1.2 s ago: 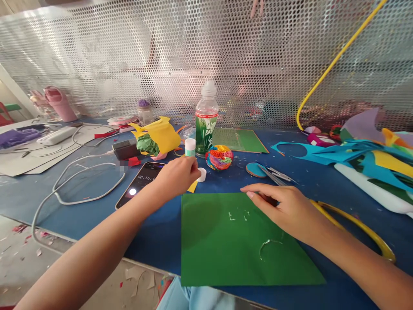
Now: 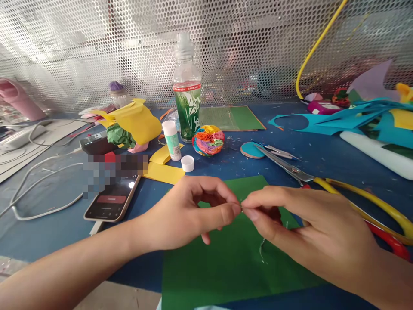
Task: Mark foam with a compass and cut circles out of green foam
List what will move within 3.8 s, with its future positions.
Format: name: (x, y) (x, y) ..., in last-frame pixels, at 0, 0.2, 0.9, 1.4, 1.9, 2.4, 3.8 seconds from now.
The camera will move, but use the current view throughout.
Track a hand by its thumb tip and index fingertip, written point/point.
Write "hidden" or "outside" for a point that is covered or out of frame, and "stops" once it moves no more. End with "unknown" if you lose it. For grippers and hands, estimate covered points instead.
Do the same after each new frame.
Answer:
left hand: (244, 211)/(238, 216) (240, 211)/(236, 215) (229, 198)/(222, 212) (238, 217)/(235, 218) (236, 218)/(232, 221) (235, 224)/(230, 224) (219, 176)/(200, 199)
right hand: (251, 208)/(248, 213) (252, 210)/(250, 216) (250, 208)/(249, 212) (247, 210)/(244, 214) (249, 209)/(241, 215) (252, 214)/(251, 223) (254, 177)/(279, 195)

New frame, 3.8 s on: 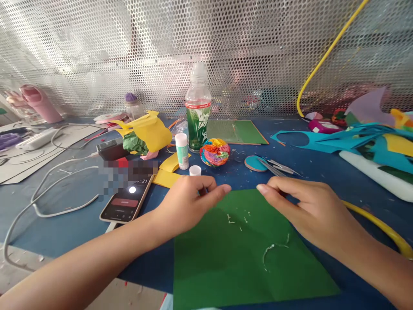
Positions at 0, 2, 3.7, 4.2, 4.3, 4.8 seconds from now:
green foam sheet: (244, 246) (216, 239) (210, 253) (217, 247) (210, 248) (204, 284)
left hand: (229, 186)/(211, 206) (211, 279)/(219, 263) outside/(155, 295) unknown
right hand: (260, 189)/(283, 207) (242, 163)/(231, 166) outside outside/(253, 292) outside/(229, 297) outside

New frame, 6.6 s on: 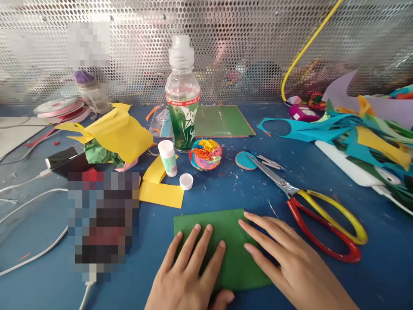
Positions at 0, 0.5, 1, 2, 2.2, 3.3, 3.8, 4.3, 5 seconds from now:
green foam sheet: (223, 248) (222, 247) (225, 250) (221, 254) (219, 251) (202, 240) (225, 266) (227, 277) (227, 277)
blue and silver drawing compass: (268, 162) (268, 162) (268, 162) (268, 162) (268, 162) (268, 162) (268, 162) (288, 142) (274, 176)
blue and orange foam disc: (247, 161) (247, 161) (247, 161) (247, 161) (247, 161) (247, 161) (247, 161) (244, 159) (228, 231)
left hand: (237, 289)/(226, 245) (233, 284)/(225, 242) (223, 284)/(227, 243) outside/(207, 260) (185, 301)/(202, 260) outside/(210, 280) outside/(228, 263) (257, 170)/(244, 151) (251, 259)/(225, 211)
right hand: (251, 246)/(238, 222) (249, 245)/(237, 219) (249, 247)/(238, 222) outside/(257, 289) outside/(265, 289) (224, 295)/(215, 236) (292, 176)/(280, 171) (282, 144)/(288, 147) (268, 191)/(263, 178)

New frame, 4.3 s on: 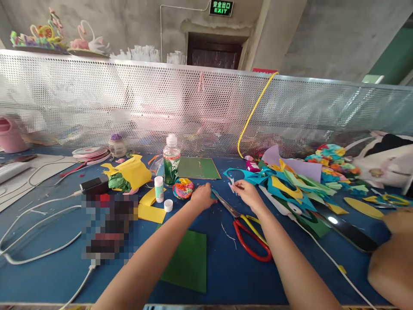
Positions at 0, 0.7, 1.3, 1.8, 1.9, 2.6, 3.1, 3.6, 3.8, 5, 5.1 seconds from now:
blue and silver drawing compass: (232, 183) (210, 196) (193, 212) (195, 213) (196, 213) (197, 211) (197, 212) (205, 201) (211, 195) (196, 216) (197, 216)
blue and orange foam disc: (211, 194) (191, 235) (192, 238) (192, 238) (192, 238) (192, 238) (192, 238) (192, 238) (193, 234) (190, 241) (190, 241)
left hand: (217, 201)/(210, 188) (199, 246)/(191, 221) (195, 225)/(190, 222) (196, 225)/(191, 225) (196, 225)/(191, 226) (191, 223)/(189, 223) (192, 225)/(189, 225) (195, 230)/(192, 221) (193, 242)/(196, 233) (186, 232)/(188, 235) (186, 232)/(188, 235)
right hand: (229, 184)/(234, 187) (206, 202)/(208, 199) (192, 220)/(193, 217) (194, 222)/(195, 222) (194, 222)/(195, 223) (195, 222)/(195, 222) (195, 223)/(196, 222) (201, 212)/(203, 209) (207, 203)/(210, 202) (193, 233)/(191, 224) (194, 233)/(191, 224)

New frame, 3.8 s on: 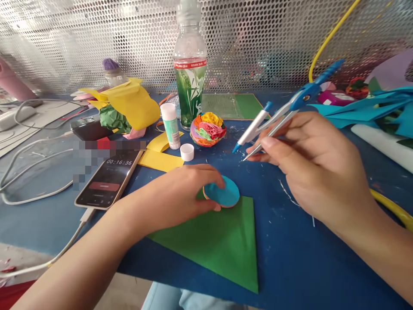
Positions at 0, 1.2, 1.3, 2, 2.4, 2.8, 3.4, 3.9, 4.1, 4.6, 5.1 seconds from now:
blue and silver drawing compass: (287, 110) (231, 164) (231, 164) (227, 164) (220, 168) (224, 163) (226, 164) (227, 163) (227, 163) (223, 165) (223, 166)
blue and orange foam disc: (222, 192) (216, 206) stops
left hand: (223, 205)/(227, 192) (210, 190)/(214, 195) (210, 190)/(213, 195) (210, 193)/(207, 198) (204, 196)/(202, 196) (210, 187)/(211, 169) (209, 185)/(214, 182) (209, 186)/(215, 178) (207, 184)/(212, 177) (203, 192)/(208, 161) (202, 194)/(209, 167)
right hand: (264, 136)/(274, 132) (225, 192)/(219, 177) (225, 193)/(219, 177) (223, 190)/(221, 182) (222, 195)/(218, 187) (223, 186)/(222, 179) (223, 187)/(222, 179) (224, 188)/(224, 181) (224, 189)/(225, 182) (223, 192)/(222, 185) (221, 192)/(221, 185)

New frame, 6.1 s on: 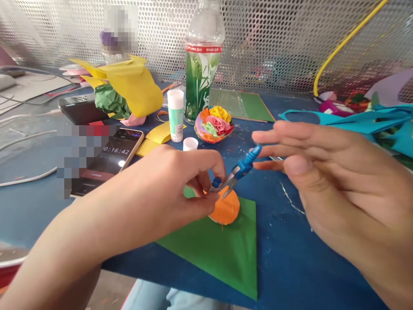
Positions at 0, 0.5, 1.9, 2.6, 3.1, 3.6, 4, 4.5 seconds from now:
green foam sheet: (216, 244) (216, 244) (216, 244) (216, 244) (216, 244) (204, 231) (201, 224) (209, 239)
blue and silver drawing compass: (237, 173) (236, 173) (249, 195) (219, 202) (315, 133) (289, 164) (233, 229) (210, 242)
blue and orange foam disc: (224, 208) (224, 208) (224, 208) (224, 208) (224, 199) (230, 171) stops
left hand: (207, 195)/(217, 192) (210, 184)/(220, 173) (213, 188)/(242, 205) (180, 136)/(209, 124) (239, 225)/(235, 175) (194, 309)/(198, 253) outside/(235, 280) outside
right hand: (283, 161)/(275, 129) (262, 155)/(262, 151) (274, 179)/(277, 175) (249, 155)/(256, 165) (401, 93)/(388, 127) unknown

